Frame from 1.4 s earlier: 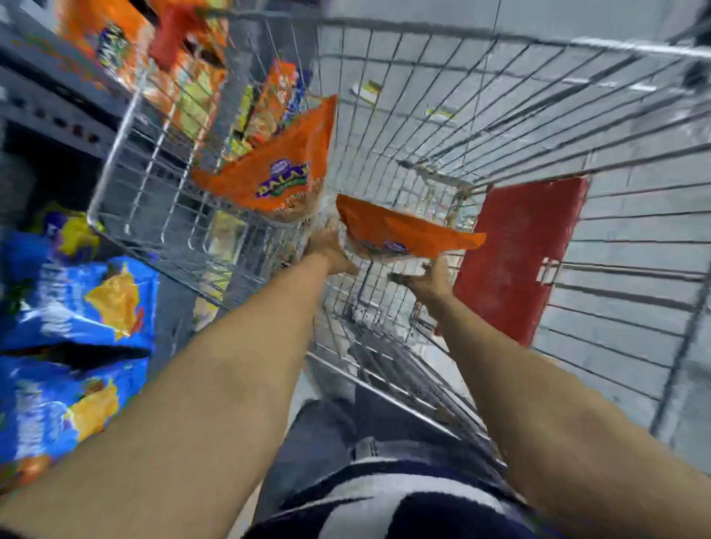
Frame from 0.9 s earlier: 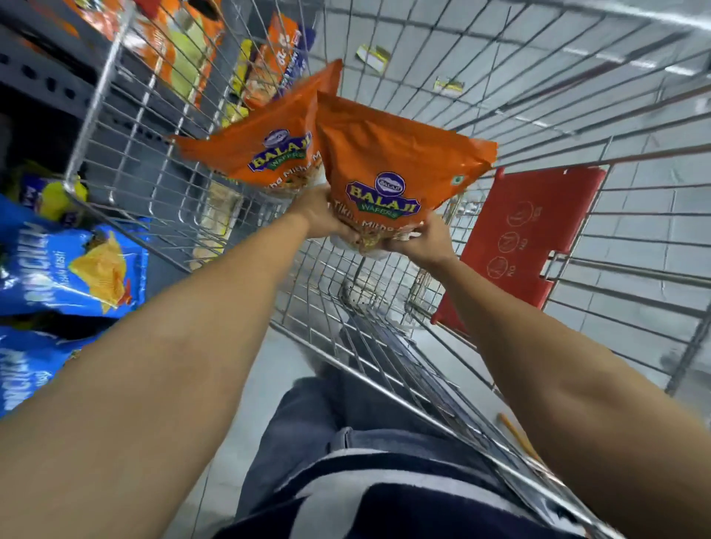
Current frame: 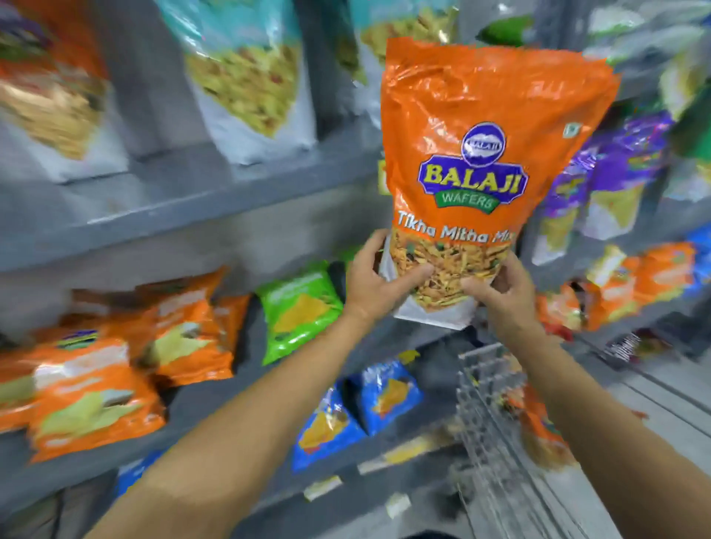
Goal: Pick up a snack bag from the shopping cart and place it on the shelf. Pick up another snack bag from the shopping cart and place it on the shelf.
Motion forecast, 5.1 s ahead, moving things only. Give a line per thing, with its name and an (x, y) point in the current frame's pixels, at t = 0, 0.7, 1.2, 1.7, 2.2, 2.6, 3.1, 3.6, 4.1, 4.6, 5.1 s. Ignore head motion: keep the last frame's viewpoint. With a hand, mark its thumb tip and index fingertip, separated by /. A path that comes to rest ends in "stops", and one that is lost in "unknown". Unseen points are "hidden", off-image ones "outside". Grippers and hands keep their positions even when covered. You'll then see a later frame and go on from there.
orange Balaji Tikha Mitha Mix snack bag: (469, 187) outside (34, 42) (104, 39) stops
orange Balaji Tikha Mitha Mix snack bag: (542, 428) (542, 428) (542, 428) (542, 428) (542, 428) (542, 428) (554, 412) (550, 330) (314, 205) outside outside
left hand: (430, 267)/(410, 243) (9, 90)/(2, 86) (33, 118)/(13, 113) (197, 265)/(178, 245) (493, 375)/(475, 358) (522, 446)/(498, 435) (546, 443)/(524, 425) (529, 377)/(508, 346) (285, 294)/(257, 261) outside outside
right hand: (457, 284)/(469, 249) (76, 93)/(100, 82) (70, 119)/(110, 102) (270, 254)/(281, 217) (508, 435)/(524, 407) (567, 451)/(594, 447) (557, 456)/(564, 438) (553, 390)/(563, 361) (334, 302)/(347, 253) outside outside

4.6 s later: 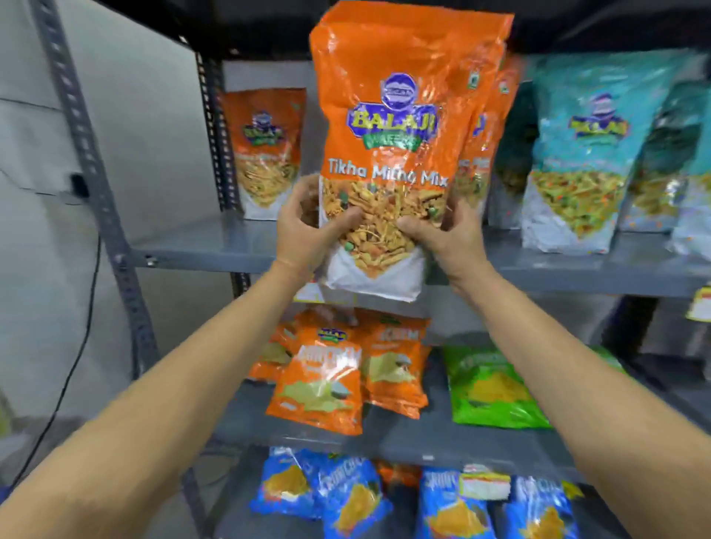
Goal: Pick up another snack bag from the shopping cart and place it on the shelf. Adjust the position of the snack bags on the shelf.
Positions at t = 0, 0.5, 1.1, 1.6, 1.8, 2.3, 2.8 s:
orange Balaji Tikha Mitha Mix snack bag: (489, 139) (489, 139) (489, 139) (489, 139) (489, 139) (489, 139) (450, 156)
orange Balaji Tikha Mitha Mix snack bag: (391, 153) (287, 136) (284, 147) (235, 146) (237, 147) (229, 144) (229, 144)
left hand: (362, 207)/(336, 186) (273, 180)/(257, 163) (272, 210)/(257, 186) (225, 206)/(213, 191) (230, 209)/(213, 191) (257, 206)/(248, 217) (430, 214)/(393, 198)
right hand: (397, 224)/(416, 195) (294, 178)/(313, 161) (309, 215)/(324, 202) (258, 213)/(261, 193) (260, 215)/(267, 196) (352, 225)/(369, 238) (460, 210)/(482, 203)

